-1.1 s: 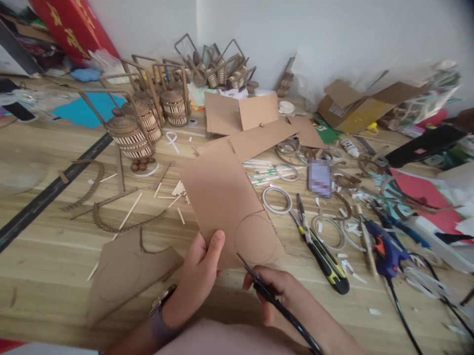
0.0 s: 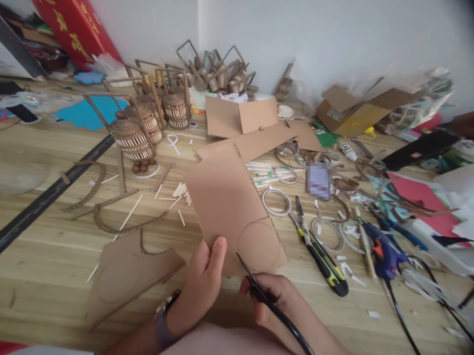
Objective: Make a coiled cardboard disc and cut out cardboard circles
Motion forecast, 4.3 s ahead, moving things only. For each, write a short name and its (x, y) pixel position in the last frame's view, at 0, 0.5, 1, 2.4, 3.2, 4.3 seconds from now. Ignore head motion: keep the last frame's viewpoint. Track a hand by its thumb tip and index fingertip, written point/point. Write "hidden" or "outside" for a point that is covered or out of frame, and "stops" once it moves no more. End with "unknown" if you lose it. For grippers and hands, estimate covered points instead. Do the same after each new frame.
rectangular cardboard sheet: (226, 200) (224, 200) (221, 199) (201, 215) (204, 216) (197, 221)
round cardboard piece with drawn circle: (258, 246) (257, 246) (257, 244) (259, 240) (259, 243) (258, 236)
left hand: (221, 236)/(227, 249) (220, 236)/(226, 241) (221, 238)/(224, 251) (217, 242)/(227, 256) (219, 244)/(225, 254) (215, 238)/(217, 245)
right hand: (250, 313)/(241, 307) (250, 313)/(241, 309) (247, 299)/(237, 306) (257, 301)/(242, 314) (258, 305)/(254, 321) (253, 301)/(234, 306)

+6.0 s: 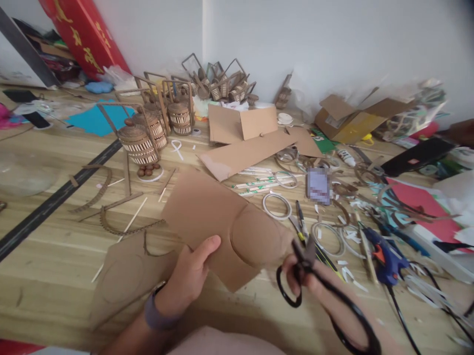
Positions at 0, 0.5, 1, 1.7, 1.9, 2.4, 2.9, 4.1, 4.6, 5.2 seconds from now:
black scissors: (311, 274) (303, 254) (296, 276) (297, 278) (297, 279) (294, 281) (295, 287) (291, 290) (284, 285) (281, 280)
rectangular cardboard sheet: (209, 215) (259, 188) (253, 194) (266, 214) (269, 215) (267, 217) (266, 221) (272, 221) (272, 226) (268, 223)
round cardboard piece with drawn circle: (256, 237) (269, 236) (234, 244) (240, 257) (239, 260) (236, 259) (236, 261) stops
right hand: (301, 278)/(281, 274) (276, 240)/(271, 227) (284, 276)/(270, 272) (290, 282)/(286, 301) (294, 282)/(284, 302) (286, 283)/(289, 307) (283, 287)/(284, 311) (274, 298)/(282, 311) (270, 293)/(285, 304) (268, 280)/(278, 297)

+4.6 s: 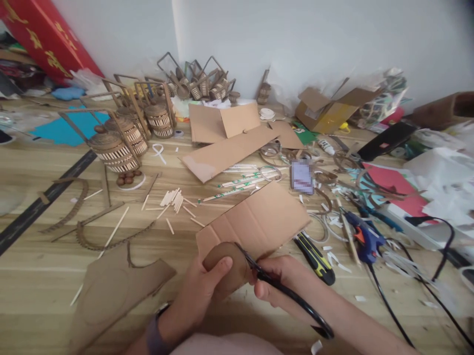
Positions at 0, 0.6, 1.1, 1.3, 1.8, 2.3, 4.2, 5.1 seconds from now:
black scissors: (268, 279) (265, 275) (267, 275) (267, 272) (268, 268) (280, 261) hidden (255, 237)
rectangular cardboard sheet: (256, 222) (254, 220) (293, 139) stops
round cardboard piece with drawn circle: (226, 266) (225, 264) (226, 266) (228, 266) (231, 284) (224, 269) hidden hidden
left hand: (233, 254)/(232, 246) (234, 254)/(233, 248) (233, 255)/(235, 254) (233, 255)/(234, 251) (236, 267)/(237, 258) (229, 252)/(228, 250) unknown
right hand: (252, 290)/(271, 297) (250, 278)/(265, 291) (256, 281)/(263, 292) (253, 276)/(266, 289) (254, 267)/(263, 285) (263, 261)/(272, 257) (285, 152)/(282, 155) (253, 254)/(236, 235)

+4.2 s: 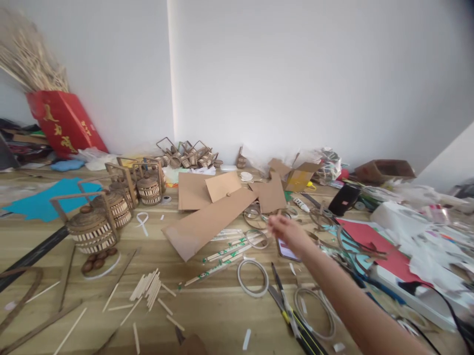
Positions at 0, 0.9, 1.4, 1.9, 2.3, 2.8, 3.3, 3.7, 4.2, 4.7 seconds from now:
black scissors: hidden (245, 343) outside outside outside outside outside outside outside outside
black and yellow utility knife: (298, 327) (298, 327) (298, 327) (298, 327) outside outside outside stops
right hand: (263, 221)/(261, 222) outside/(223, 341) outside outside outside/(250, 326) (275, 352)/(260, 343) outside outside/(230, 337) outside/(242, 331) outside/(245, 342)

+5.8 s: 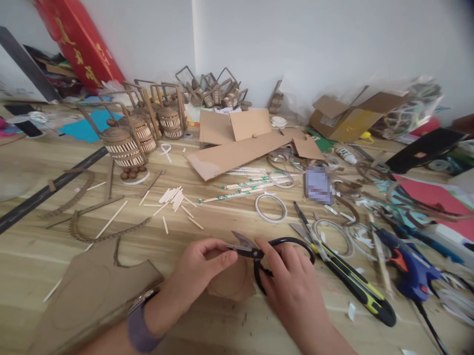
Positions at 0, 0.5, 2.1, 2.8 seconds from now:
black scissors: (268, 255) (271, 253) (266, 278) (265, 293)
round cardboard piece with drawn circle: (230, 276) (229, 273) (224, 264) (224, 269)
left hand: (239, 251)/(236, 252) (234, 249)/(233, 259) (232, 250)/(230, 241) (232, 250)/(229, 246)
right hand: (267, 258)/(255, 241) (270, 256)/(259, 238) (278, 302)/(246, 265) (278, 317)/(239, 300)

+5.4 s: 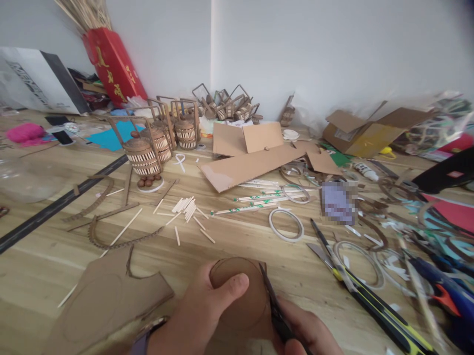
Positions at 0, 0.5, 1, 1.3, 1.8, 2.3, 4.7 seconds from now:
black scissors: hidden hidden (277, 317) (282, 325) stops
left hand: (248, 271)/(242, 262) (246, 273)/(235, 263) (246, 269)/(239, 260) (246, 271)/(239, 262) (251, 276)/(247, 268) stops

